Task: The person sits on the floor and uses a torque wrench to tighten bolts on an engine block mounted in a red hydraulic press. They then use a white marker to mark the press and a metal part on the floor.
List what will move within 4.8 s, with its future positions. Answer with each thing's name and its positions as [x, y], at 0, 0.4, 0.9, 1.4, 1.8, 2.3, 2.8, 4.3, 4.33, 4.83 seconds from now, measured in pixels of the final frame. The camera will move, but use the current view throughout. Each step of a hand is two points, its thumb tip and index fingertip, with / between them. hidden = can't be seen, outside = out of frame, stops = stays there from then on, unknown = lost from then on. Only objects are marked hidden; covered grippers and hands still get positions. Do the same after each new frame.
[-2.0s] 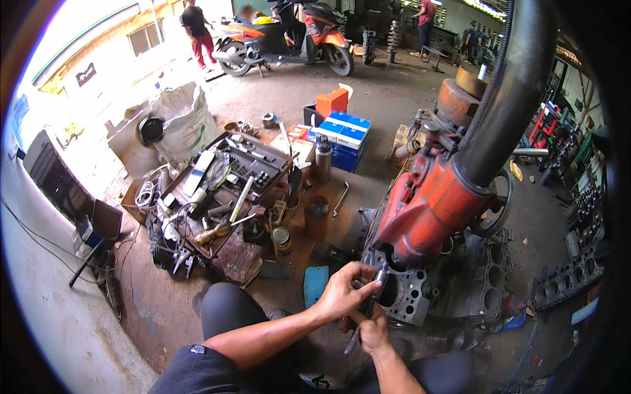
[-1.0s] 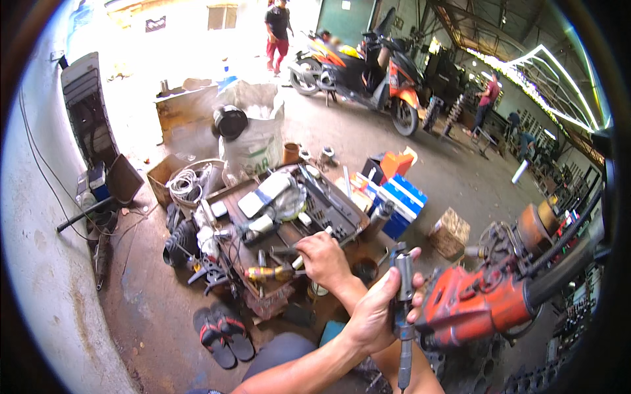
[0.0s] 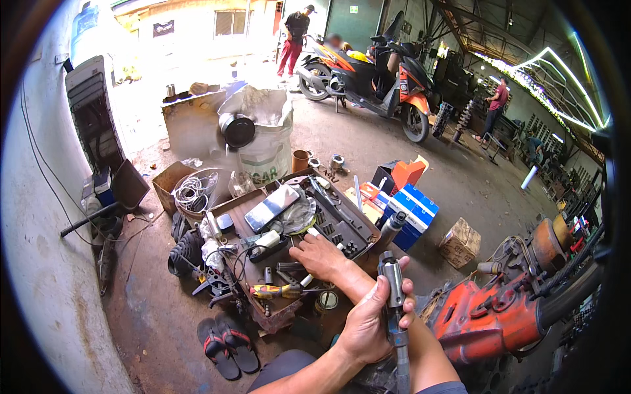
steel micrometer with blue frame and cutter holder: [396, 317] [394, 312] [419, 339] [423, 355] [418, 353] [420, 356] [424, 362] stops
small T-handle hex key: hidden [341, 250] outside outside outside outside outside hidden hidden outside
left hand: [374, 278]/[404, 261] [373, 274]/[398, 255] [420, 305]/[430, 280] [431, 323]/[445, 307] [424, 316]/[439, 302] [422, 313]/[442, 305] [428, 316]/[451, 310] stops
right hand: [305, 259]/[298, 254] [342, 266]/[340, 249] [419, 382]/[419, 387] outside outside outside outside unknown

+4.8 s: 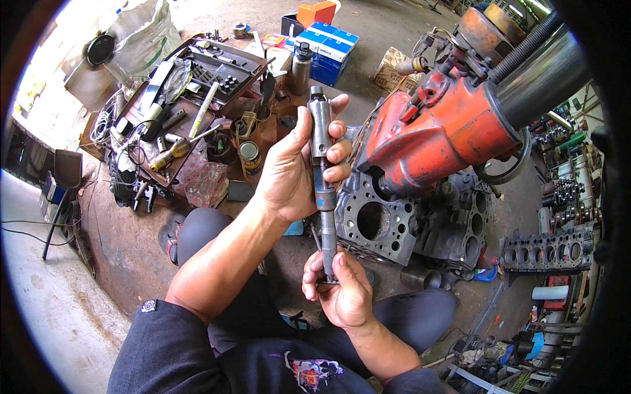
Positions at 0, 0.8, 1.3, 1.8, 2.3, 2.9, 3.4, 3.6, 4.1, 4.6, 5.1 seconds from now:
steel micrometer with blue frame and cutter holder: [322, 179] [323, 181] [323, 180] [324, 180] [324, 181] [326, 177] [359, 200] [361, 201] [359, 212] [357, 206] [350, 198]
small T-handle hex key: [324, 272] [327, 275] [323, 274] [324, 275] [323, 274] [360, 248] [384, 236] [379, 233] [359, 235] [356, 234] [359, 224]
left hand: [290, 105]/[342, 99] [291, 106]/[343, 101] [290, 105]/[343, 99] [292, 106]/[343, 99] [294, 107]/[344, 103] [309, 113]/[344, 111] [386, 197]/[394, 163] [385, 201]/[393, 167] [365, 216]/[377, 175] [366, 209]/[369, 171] [364, 193]/[350, 158]
right hand: [343, 255]/[316, 268] [348, 249]/[316, 261] [349, 254]/[319, 255] [347, 254]/[316, 253] [335, 258]/[324, 255] [368, 232]/[373, 213] [386, 237]/[377, 230] [378, 237]/[371, 229] [357, 241]/[353, 233] [353, 240]/[350, 228] [352, 222]/[355, 215]

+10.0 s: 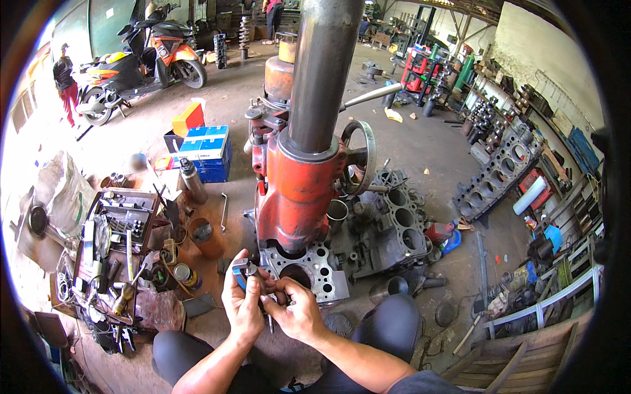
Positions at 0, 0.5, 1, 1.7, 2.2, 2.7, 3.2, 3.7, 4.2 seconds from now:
steel micrometer with blue frame and cutter holder: [252, 282] [252, 280] [252, 281] [252, 280] [252, 280] [252, 281] [250, 279] [207, 277] [210, 278]
small T-handle hex key: [278, 298] [279, 297] [279, 298] [278, 296] [278, 298] [277, 298] [277, 298] [265, 317] [256, 323]
left hand: [254, 276]/[242, 251] [251, 275]/[239, 251] [253, 276]/[242, 252] [253, 275]/[243, 250] [252, 274]/[242, 250] [253, 277]/[242, 252] [250, 274]/[242, 250] [167, 245]/[189, 224] [166, 241]/[194, 221]
right hand: [264, 300]/[268, 286] [264, 300]/[268, 288] [263, 301]/[267, 287] [263, 300]/[265, 285] [263, 301]/[265, 287] [262, 302]/[266, 287] [259, 302]/[266, 288] [249, 324]/[251, 323] [253, 328]/[251, 334]

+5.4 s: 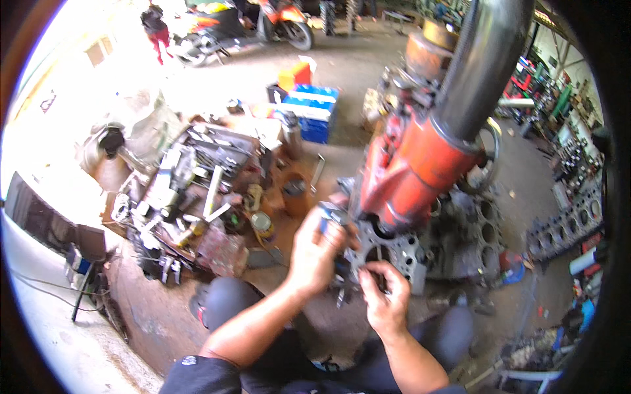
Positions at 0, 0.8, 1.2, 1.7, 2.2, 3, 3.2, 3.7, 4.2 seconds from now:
steel micrometer with blue frame and cutter holder: [332, 231] [364, 256] [365, 256] [364, 255] [363, 257] [346, 239] [348, 244] [356, 265] [356, 269]
small T-handle hex key: [379, 268] [382, 276] [383, 277] [383, 277] [382, 278] [368, 273] [364, 277] [364, 294] [375, 308]
left hand: [338, 225]/[340, 201] [375, 254]/[370, 222] [375, 254]/[372, 224] [375, 255]/[371, 223] [375, 256]/[369, 222] [352, 235]/[363, 207] [353, 238]/[365, 207] [367, 289]/[370, 232] [366, 292]/[376, 240]
right hand: [359, 276]/[361, 273] [364, 272]/[369, 265] [365, 273]/[369, 265] [364, 274]/[368, 266] [364, 275]/[367, 266] [369, 283]/[366, 272] [367, 284]/[361, 274] [354, 299]/[357, 284] [361, 302]/[353, 292]

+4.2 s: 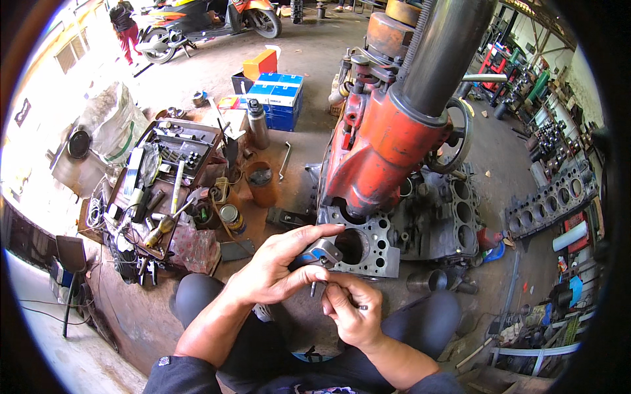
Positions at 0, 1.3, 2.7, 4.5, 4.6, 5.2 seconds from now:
steel micrometer with blue frame and cutter holder: [317, 256] [272, 236] [271, 225] [274, 232] stops
small T-handle hex key: [345, 296] [310, 299] [313, 301] [299, 308] stops
left hand: [331, 280]/[337, 225] [230, 183]/[261, 168] [228, 179]/[255, 156] unknown
right hand: [330, 290]/[321, 280] [306, 286]/[296, 292] [304, 283]/[300, 289] [317, 282]/[293, 307] stops

